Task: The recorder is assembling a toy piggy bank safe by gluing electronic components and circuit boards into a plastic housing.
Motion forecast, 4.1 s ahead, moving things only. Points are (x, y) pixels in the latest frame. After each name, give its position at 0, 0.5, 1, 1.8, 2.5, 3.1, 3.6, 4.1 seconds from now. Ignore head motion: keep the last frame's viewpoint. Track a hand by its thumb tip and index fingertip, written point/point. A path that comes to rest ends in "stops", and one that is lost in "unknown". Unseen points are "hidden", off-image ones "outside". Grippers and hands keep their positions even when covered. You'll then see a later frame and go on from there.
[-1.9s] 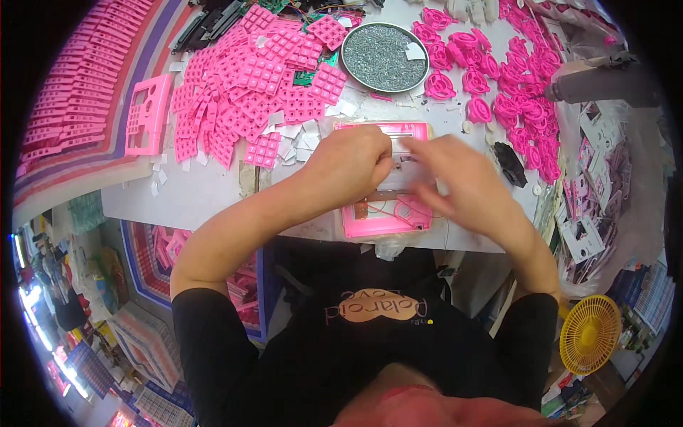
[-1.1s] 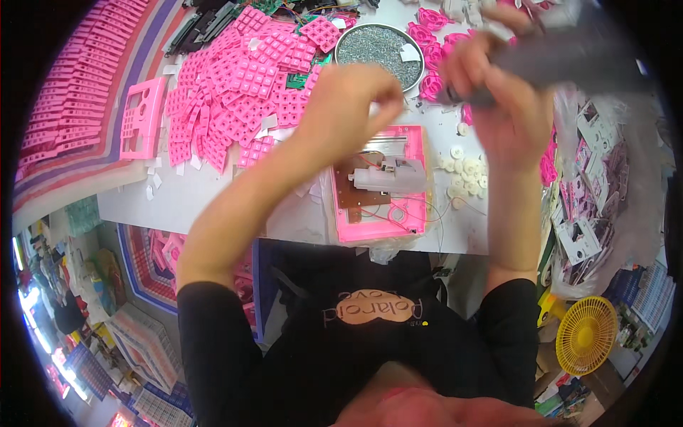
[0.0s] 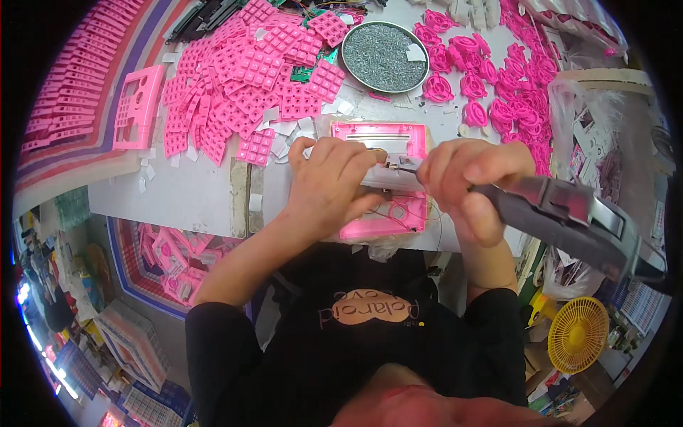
grey electric screwdriver: (555, 222) (536, 223) (510, 230) hidden hidden hidden (544, 8) (577, 185)
light grey motor module: (393, 176) (383, 179) (375, 181) (389, 132) (376, 138) (378, 136) (389, 139) (389, 139)
left hand: (381, 192)/(378, 165) (377, 197)/(375, 167) (374, 195)/(373, 169) (365, 197)/(355, 144) (364, 172)/(365, 133) (365, 70)/(360, 65) (381, 56)/(367, 54) (397, 171)/(395, 167)
right hand: (460, 209)/(471, 171) (420, 195)/(434, 168) (390, 204)/(402, 173) (409, 144)/(405, 131) (394, 154)/(392, 133) (392, 154)/(385, 123) (557, 3)/outside (508, 169)/(511, 130)

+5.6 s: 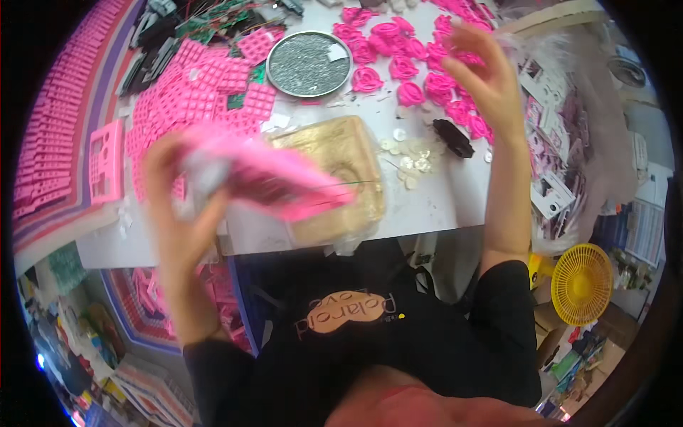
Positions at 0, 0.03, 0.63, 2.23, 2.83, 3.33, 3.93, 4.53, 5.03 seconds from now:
pink plastic toy safe housing: (267, 173) (224, 195) (177, 308) hidden (174, 312) stops
light grey motor module: (208, 171) (164, 214) (146, 312) hidden hidden hidden hidden hidden hidden
pink plastic toy safe housing: (107, 162) (107, 162) (107, 162) (107, 162) (107, 162) (107, 162) (109, 153) (202, 170) (350, 208)
printed cartoon faceplate: hidden hidden hidden hidden hidden hidden hidden (552, 125) (372, 250)
left hand: (215, 182)/(185, 137) (183, 209)/(149, 167) (155, 311)/(147, 297) (311, 244)/(320, 224) (342, 199)/(329, 195) (342, 244)/(343, 202) (106, 149)/(97, 143) (153, 174)/(136, 134) (285, 172)/(349, 189)
right hand: (446, 61)/(452, 24) (455, 81)/(460, 48) (470, 149)/(471, 124) (446, 121)/(453, 105) (346, 170)/(349, 161) (349, 166)/(352, 157) (345, 174)/(356, 160) (555, 146)/(557, 136) (413, 244)/(397, 219)

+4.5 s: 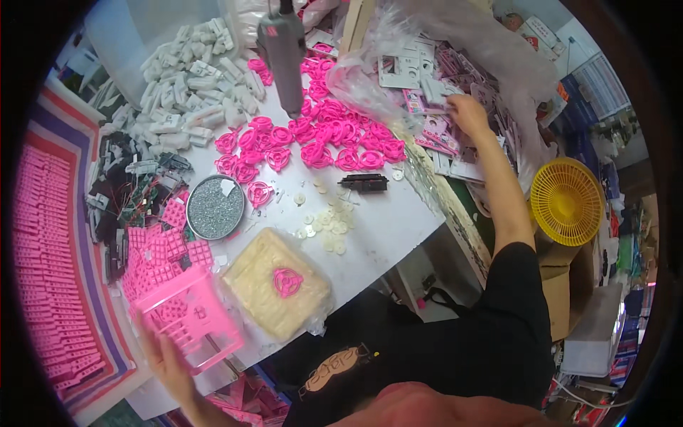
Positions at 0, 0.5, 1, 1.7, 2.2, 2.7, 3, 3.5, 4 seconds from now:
pink plastic toy safe housing: (188, 320) (288, 302) (242, 298) (249, 293) (251, 298) (249, 304) (245, 308) (233, 305) (232, 302)
printed cartoon faceplate: (440, 94) (305, 327) (224, 309) (247, 308) (254, 315) (250, 318) (248, 320) (240, 316) (238, 311)
left hand: (158, 335)/(134, 313) (222, 307)/(285, 286) (208, 324)/(201, 307) (265, 317)/(204, 303) (274, 323)/(208, 310) (274, 326)/(207, 313) (263, 322)/(199, 313) (197, 326)/(201, 314) (187, 318)/(200, 307)
right hand: (455, 109)/(451, 99) (333, 306)/(307, 298) (255, 292)/(236, 252) (267, 303)/(248, 276) (268, 304)/(249, 278) (274, 331)/(248, 285) (264, 323)/(243, 289) (296, 324)/(273, 304) (288, 314)/(276, 302)

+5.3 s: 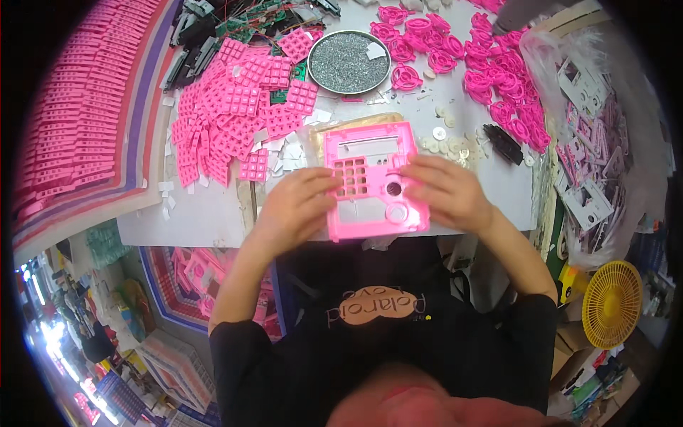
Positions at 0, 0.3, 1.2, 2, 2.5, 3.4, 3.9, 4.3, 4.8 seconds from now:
grey electric screwdriver: (520, 13) (520, 13) (520, 13) (520, 13) (520, 13) (520, 13) (522, 21) (459, 144) (444, 172)
pink plastic toy safe housing: (375, 180) (364, 173) stops
small white plastic disc: hidden hidden (403, 166) (384, 178) (384, 178) (385, 179) (385, 179) hidden hidden
left hand: (324, 211)/(330, 197) (341, 199)/(351, 181) (376, 184)/(376, 180) (369, 210)/(369, 196) (369, 210)/(371, 195) (353, 86)/(347, 83) (352, 59)/(342, 61) (385, 188)/(384, 185) (386, 196)/(382, 189)
right hand: (420, 209)/(412, 184) (410, 214)/(401, 179) (404, 158)/(401, 142) (391, 173)/(392, 164) (392, 172)/(394, 163) (393, 172)/(399, 163) (530, 23)/outside (447, 187)/(439, 135) (416, 202)/(425, 170)

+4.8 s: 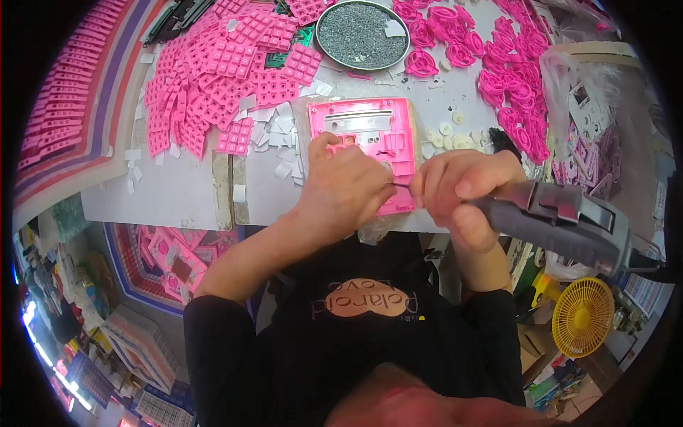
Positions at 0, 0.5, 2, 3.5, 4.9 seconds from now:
grey electric screwdriver: (550, 222) (481, 207) (580, 65) stops
pink keypad button sheet: hidden hidden (347, 196) (344, 149) (340, 157)
left hand: (385, 189)/(383, 180) (376, 190)/(371, 185) (319, 212)/(326, 200) outside (230, 146)/(215, 133)
right hand: (449, 215)/(462, 179) (388, 179)/(402, 179) (359, 192)/(357, 180) (347, 241)/(337, 166) (289, 106)/(280, 104)

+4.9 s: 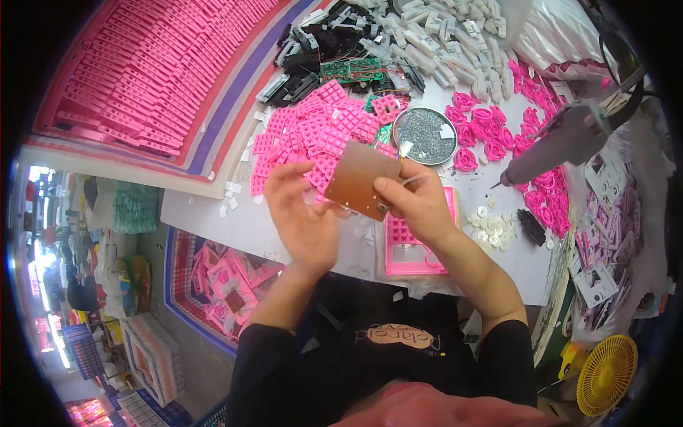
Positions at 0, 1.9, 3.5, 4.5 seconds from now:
brown circuit board with wires: (363, 179) (366, 237) (420, 297) (405, 225)
left hand: (337, 198)/(334, 187) (357, 249)/(370, 222) (399, 306)/(415, 296) (396, 276)/(400, 245)
right hand: (377, 182)/(369, 181) (465, 289)/(460, 295) (424, 285)/(416, 264) (416, 219)/(417, 183)

